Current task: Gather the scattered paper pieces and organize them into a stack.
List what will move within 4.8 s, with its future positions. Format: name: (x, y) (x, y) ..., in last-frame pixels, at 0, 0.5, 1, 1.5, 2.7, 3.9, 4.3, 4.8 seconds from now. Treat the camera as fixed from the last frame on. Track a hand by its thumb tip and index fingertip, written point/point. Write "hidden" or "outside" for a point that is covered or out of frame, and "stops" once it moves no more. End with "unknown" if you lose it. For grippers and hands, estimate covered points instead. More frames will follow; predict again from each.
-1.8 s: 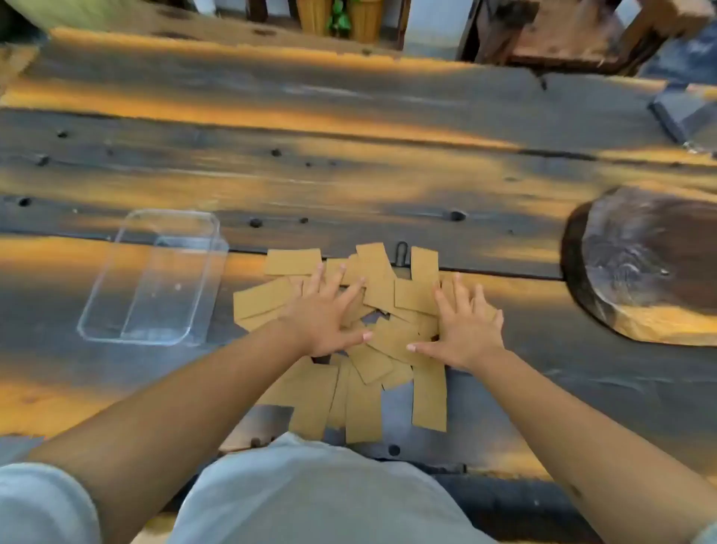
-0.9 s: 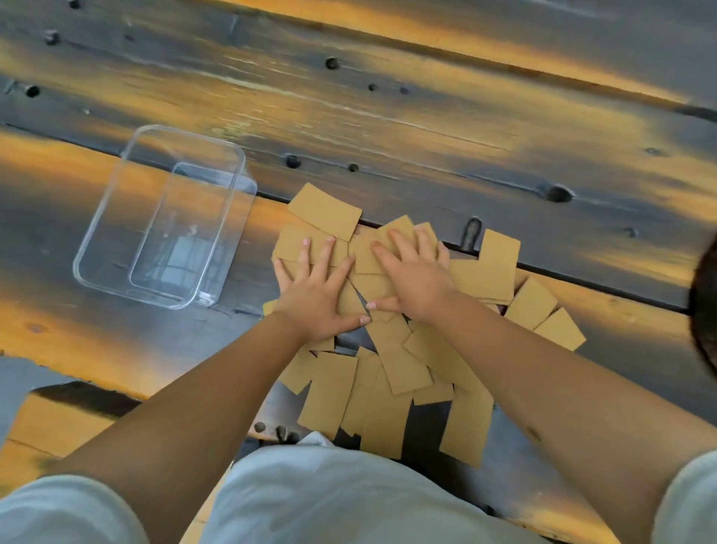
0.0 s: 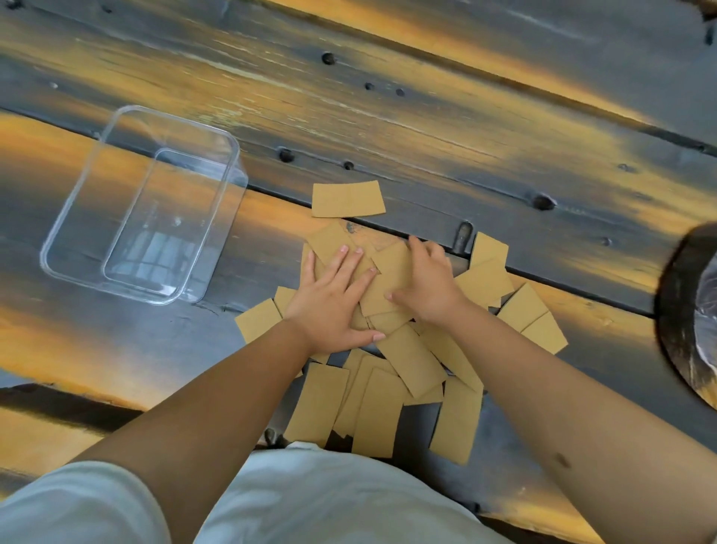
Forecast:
bunch of brown paper pieces: (381, 280) (388, 286) (393, 273) (397, 252) (408, 251) (397, 180) (412, 132) (411, 174)
left hand: (384, 331)/(370, 267) (384, 337)/(372, 264) (383, 320)/(366, 251) (373, 288)/(339, 239) (370, 289)/(346, 232) (374, 200)/(376, 192) (409, 126)/(384, 43) (392, 189)/(392, 168)
right hand: (380, 292)/(410, 236) (385, 295)/(393, 256) (390, 278)/(386, 249) (396, 247)/(401, 226) (406, 246)/(414, 223) (392, 197)/(410, 156) (421, 161)/(429, 123) (418, 193)/(422, 143)

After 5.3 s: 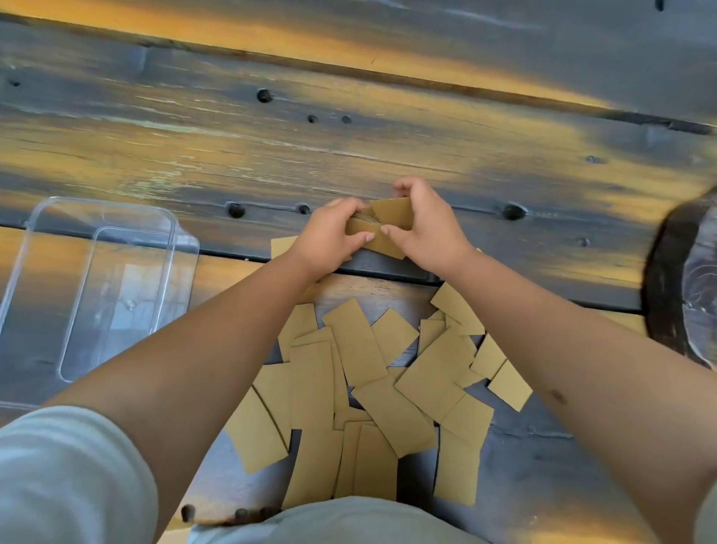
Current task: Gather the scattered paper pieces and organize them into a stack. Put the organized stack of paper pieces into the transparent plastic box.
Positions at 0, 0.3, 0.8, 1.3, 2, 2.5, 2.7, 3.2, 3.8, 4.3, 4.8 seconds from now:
bunch of brown paper pieces: (379, 227) (389, 223) (403, 228) (409, 230) (402, 236) (400, 239) (405, 230) (398, 230) (393, 232) (217, 280) (129, 271)
left hand: (370, 234)/(367, 213) (371, 235)/(367, 218) (371, 235)/(368, 220) (384, 238)/(371, 222) (380, 238)/(371, 219) (380, 232)/(366, 216) (390, 234)/(375, 219) (385, 234)/(376, 216) (375, 232)/(379, 213) (176, 336)/(172, 243) (88, 301)/(83, 241)
right hand: (384, 227)/(396, 186) (403, 201)/(401, 200) (438, 226)/(450, 226) (435, 231)/(439, 222) (433, 223)/(422, 221) (420, 247)/(432, 227) (409, 252)/(425, 198) (406, 245)/(419, 226) (395, 244)/(399, 215) (196, 300)/(201, 275) (105, 329)/(116, 249)

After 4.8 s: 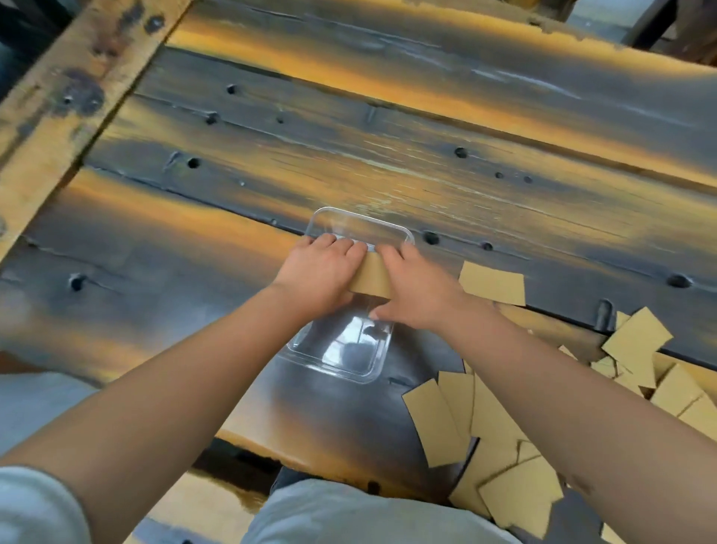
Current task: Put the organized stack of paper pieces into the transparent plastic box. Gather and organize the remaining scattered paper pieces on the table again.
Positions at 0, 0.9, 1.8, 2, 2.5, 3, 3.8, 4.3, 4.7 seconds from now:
bunch of brown paper pieces: (369, 273) (349, 256) (353, 252) (339, 247) (352, 253) stops
bunch of brown paper pieces: hidden hidden hidden hidden (636, 403) (642, 398) (616, 368) (607, 363) (609, 360)
left hand: (353, 290)/(360, 244) (340, 310)/(342, 300) (352, 293)/(359, 286) (383, 273)/(392, 257) (520, 402)/(525, 348) (543, 418)/(541, 361) (615, 429)/(608, 369) (614, 431)/(599, 361) (612, 432)/(603, 353)
right hand: (366, 314)/(378, 254) (354, 285)/(375, 249) (391, 262)/(404, 249) (417, 270)/(446, 250) (614, 404)/(672, 379) (619, 406)/(659, 382) (618, 366)/(647, 360) (601, 370)/(617, 348) (602, 374)/(617, 343)

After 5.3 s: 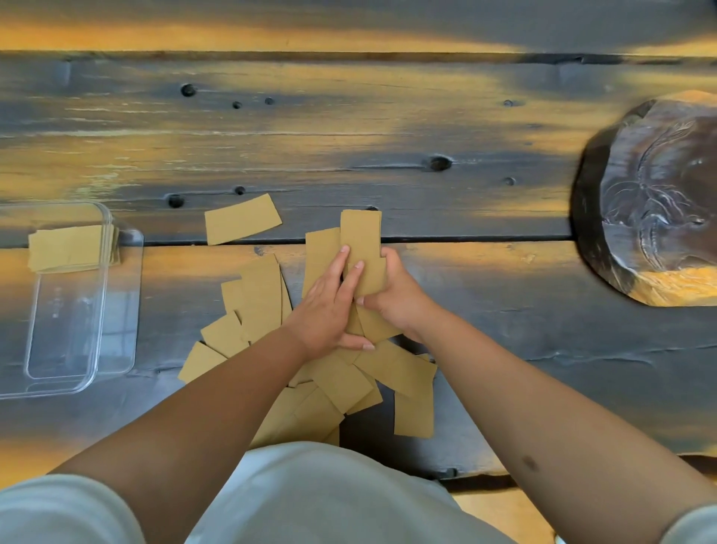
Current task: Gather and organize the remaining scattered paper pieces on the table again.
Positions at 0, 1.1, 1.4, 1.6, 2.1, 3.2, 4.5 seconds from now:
bunch of brown paper pieces: (363, 269) (445, 230) (443, 220) (401, 244) (407, 270) (421, 271) (409, 295)
left hand: (374, 346)/(361, 259) (384, 292)/(381, 268) (345, 296)/(326, 254) (381, 263)/(329, 181) (388, 282)/(390, 247) (385, 278)/(403, 272) (374, 285)/(387, 276)
right hand: (356, 298)/(365, 256) (434, 241)/(471, 206) (431, 243)/(465, 200) (410, 274)/(416, 228) (412, 282)/(417, 241) (426, 286)/(444, 246) (419, 307)/(432, 277)

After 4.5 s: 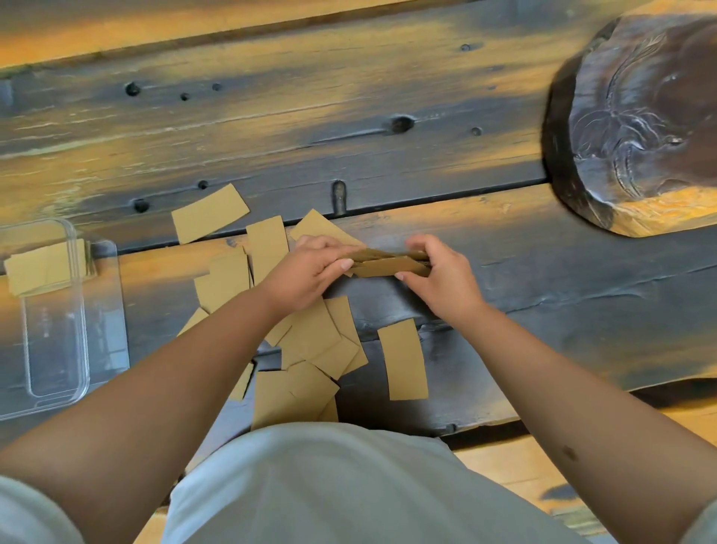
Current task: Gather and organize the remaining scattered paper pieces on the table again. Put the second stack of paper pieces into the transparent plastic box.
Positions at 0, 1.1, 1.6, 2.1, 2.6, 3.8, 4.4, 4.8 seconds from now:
bunch of brown paper pieces: (384, 264) (378, 261) (399, 260) (411, 270) (376, 267) outside (62, 309) (61, 304)
left hand: (347, 259)/(360, 248) (366, 268)/(364, 241) (382, 261)/(370, 250) (385, 273)/(389, 259) (365, 269)/(359, 256) outside (26, 324)/(2, 266) (19, 318)/(25, 300)
right hand: (396, 274)/(404, 242) (390, 273)/(395, 258) (412, 269)/(423, 257) (418, 275)/(423, 262) (373, 282)/(375, 259) outside/(14, 332) (60, 320)/(64, 317) (29, 329)/(74, 314)

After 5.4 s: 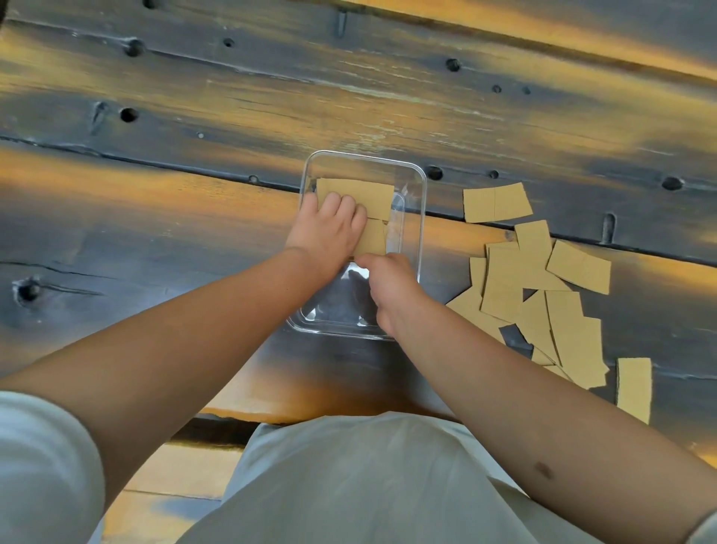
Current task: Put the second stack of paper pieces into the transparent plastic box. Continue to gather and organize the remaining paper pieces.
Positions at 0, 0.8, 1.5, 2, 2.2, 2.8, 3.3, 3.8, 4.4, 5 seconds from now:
bunch of brown paper pieces: hidden (566, 401) (580, 376) (597, 354) (594, 361) (598, 367) (577, 370) (569, 369) (569, 361) (566, 355)
left hand: (336, 243)/(350, 209) (509, 306)/(499, 237) (553, 415)/(580, 344) (602, 366)/(578, 304) (591, 371)/(573, 311) (559, 390)/(555, 343) (572, 419)/(559, 341) (577, 424)/(561, 342) (581, 408)/(562, 338) (581, 402)/(558, 331)
right hand: (357, 259)/(365, 260) (550, 323)/(572, 295) (594, 376)/(617, 356) (599, 346)/(604, 320) (602, 351)/(608, 342) (623, 358)/(624, 353) (573, 358)/(600, 345) (555, 368)/(577, 348) (550, 368)/(558, 341) (552, 358)/(550, 341)

